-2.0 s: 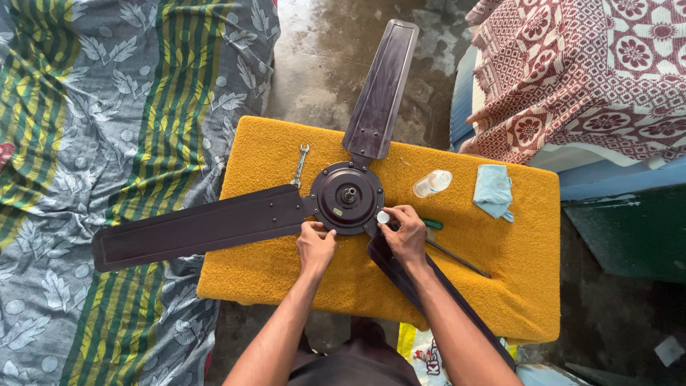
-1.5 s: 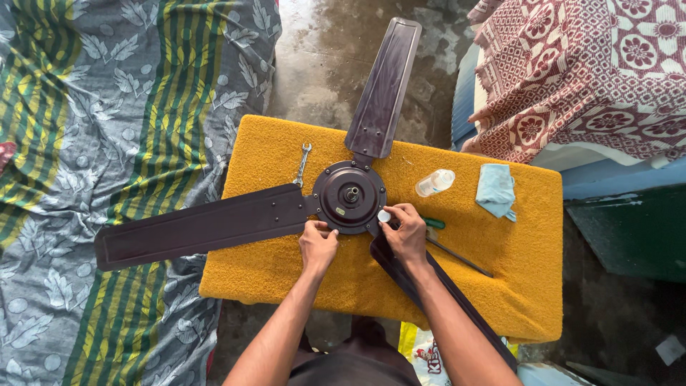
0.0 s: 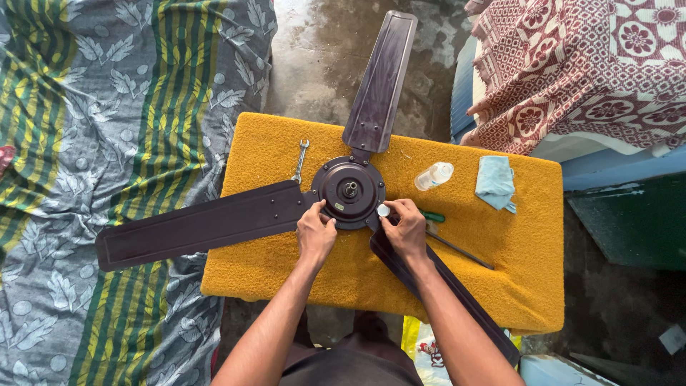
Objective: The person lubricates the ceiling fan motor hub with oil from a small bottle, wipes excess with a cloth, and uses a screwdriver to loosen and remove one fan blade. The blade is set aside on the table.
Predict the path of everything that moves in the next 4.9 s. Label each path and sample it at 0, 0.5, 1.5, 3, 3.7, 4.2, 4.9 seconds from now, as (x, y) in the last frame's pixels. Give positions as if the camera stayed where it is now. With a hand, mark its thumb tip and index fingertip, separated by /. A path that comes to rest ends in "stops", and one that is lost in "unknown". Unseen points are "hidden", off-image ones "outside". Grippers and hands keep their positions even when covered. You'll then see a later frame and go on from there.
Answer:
small white bottle cap: (383, 210) (375, 217) (363, 218) (322, 195) (312, 184) (321, 167) (358, 166)
left hand: (331, 221)/(321, 200) (330, 221)/(322, 201) (328, 226)/(324, 220) (294, 209)/(285, 179) (293, 207)/(286, 180) (293, 206)/(288, 182) (308, 202)/(304, 182)
right hand: (382, 215)/(385, 201) (374, 224)/(377, 210) (362, 226)/(367, 213) (319, 201)/(324, 188) (313, 191)/(314, 176) (323, 172)/(323, 160) (352, 170)/(363, 155)

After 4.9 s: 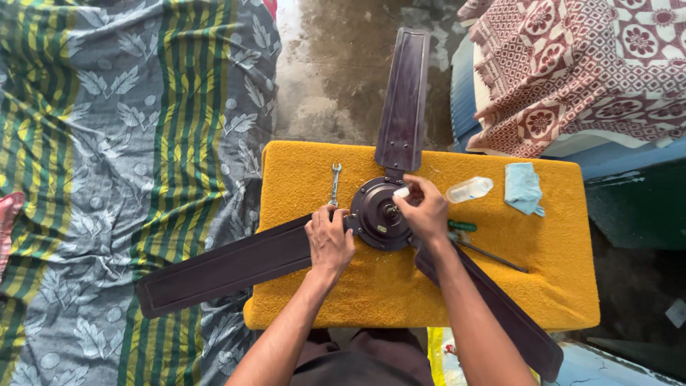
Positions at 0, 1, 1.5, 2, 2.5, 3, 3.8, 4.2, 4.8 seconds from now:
small white bottle cap: (401, 193) (481, 187) hidden hidden hidden (479, 184) stops
small clear oil bottle: (469, 190) (461, 193) (455, 193) (464, 190) stops
light blue cloth: (523, 188) (523, 188) (523, 188) (523, 188) (523, 188) (506, 173) (383, 177) (386, 172) (376, 171)
left hand: (350, 232)/(345, 212) (470, 194)/(474, 173) (471, 196)/(474, 175) (476, 199)/(477, 176) (479, 204)/(467, 173) (409, 204)/(378, 186) (402, 225)/(365, 187) stops
right hand: (396, 197)/(405, 182) (481, 194)/(478, 175) (465, 180)/(477, 186) (469, 183)/(485, 187) (481, 178)/(495, 190) (503, 184)/(517, 161) (397, 193)/(381, 178) (401, 187)/(387, 174) (394, 184)/(374, 171)

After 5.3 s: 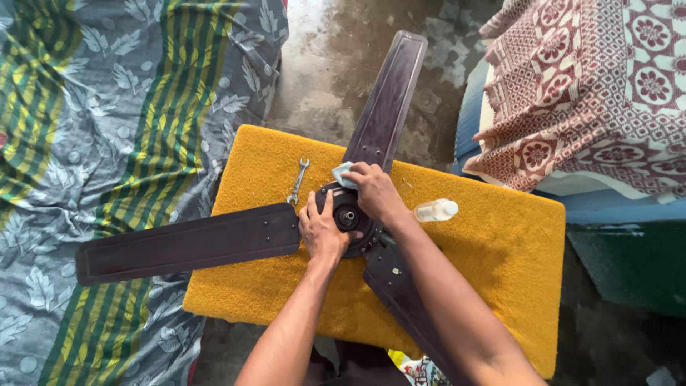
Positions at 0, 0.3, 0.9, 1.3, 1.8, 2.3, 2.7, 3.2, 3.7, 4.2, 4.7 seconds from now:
light blue cloth: (344, 175) (376, 202) (380, 214) (365, 246) (360, 237) (350, 244) (319, 208) (355, 238) (315, 202) (315, 246) (424, 254)
left hand: (361, 238)/(329, 193) (362, 237)/(330, 192) (356, 231)/(331, 194) (348, 230)/(329, 192) (345, 222)/(327, 189) (299, 242)/(289, 198) (297, 239)/(295, 209) (299, 244)/(296, 216) (291, 240)/(283, 193) (298, 241)/(284, 193) (298, 243)/(297, 205)
right hand: (363, 191)/(346, 178) (387, 228)/(373, 206) (376, 242)/(377, 219) (375, 255)/(378, 237) (368, 248)/(374, 237) (332, 260)/(344, 249) (303, 234)/(300, 213) (361, 256)/(363, 246) (301, 222)/(296, 203) (327, 270)/(316, 253) (446, 273)/(443, 258)

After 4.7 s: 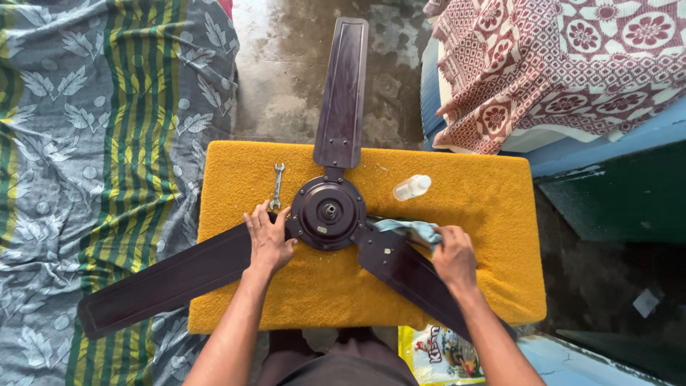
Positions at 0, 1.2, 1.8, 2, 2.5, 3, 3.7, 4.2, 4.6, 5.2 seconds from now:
light blue cloth: (418, 231) (465, 240) stops
green-handled screwdriver: hidden (409, 226) (439, 221) (437, 218) (394, 236) (383, 230) (380, 227) stops
left hand: (295, 243)/(286, 207) (350, 216)/(347, 194) (348, 209)/(339, 188) (345, 208)/(334, 189) (346, 248)/(333, 183) (343, 244)/(332, 183) stops
right hand: (441, 242)/(436, 228) (415, 233)/(417, 222) (438, 224)/(445, 214) (434, 226)/(442, 217) (396, 242)/(400, 232) (384, 236)/(390, 224) (381, 232)/(389, 225) (380, 227)/(392, 226) (378, 226)/(388, 223) (379, 228)/(384, 220)

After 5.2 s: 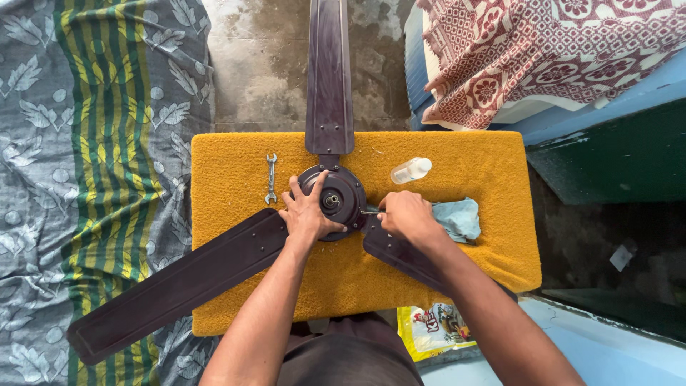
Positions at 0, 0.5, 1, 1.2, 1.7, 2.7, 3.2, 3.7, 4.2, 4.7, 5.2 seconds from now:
green-handled screwdriver: (379, 211) (379, 211) (375, 218) (381, 217) (384, 216) (374, 230) (374, 230) (371, 231) (358, 225) (358, 225) (370, 230)
right hand: (379, 217)/(383, 208) (381, 213)/(395, 209) (387, 228)/(390, 224) (381, 227)/(393, 224) (381, 222)/(391, 219) (375, 225)/(389, 230) (375, 225)/(392, 230) (371, 225)/(388, 231) (357, 224)/(367, 227) (357, 224)/(369, 226) (370, 238)/(379, 228)

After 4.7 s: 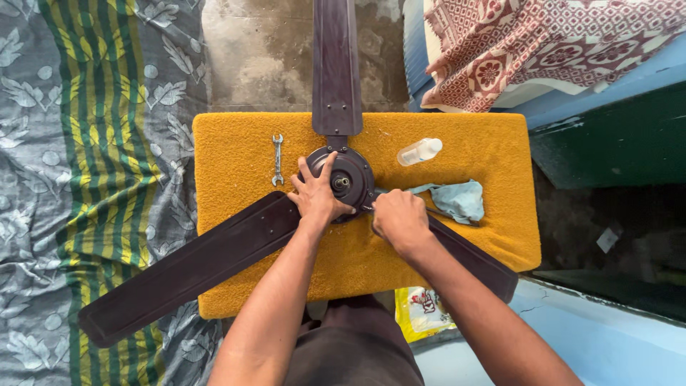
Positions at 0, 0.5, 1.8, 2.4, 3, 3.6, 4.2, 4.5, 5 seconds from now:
green-handled screwdriver: (374, 209) (388, 214) (376, 151) (373, 150) (377, 144) (372, 143) (364, 145) (355, 139) (362, 140)
left hand: (351, 215)/(334, 152) (354, 217)/(334, 154) (370, 211)/(324, 155) stops
right hand: (374, 208)/(385, 211) (388, 222)/(397, 212) (376, 142)/(390, 141) (373, 148)/(390, 140) (377, 149)/(375, 138) (373, 146)/(373, 135) (363, 145)/(375, 135) (361, 142)/(367, 132) (365, 146)/(381, 136)

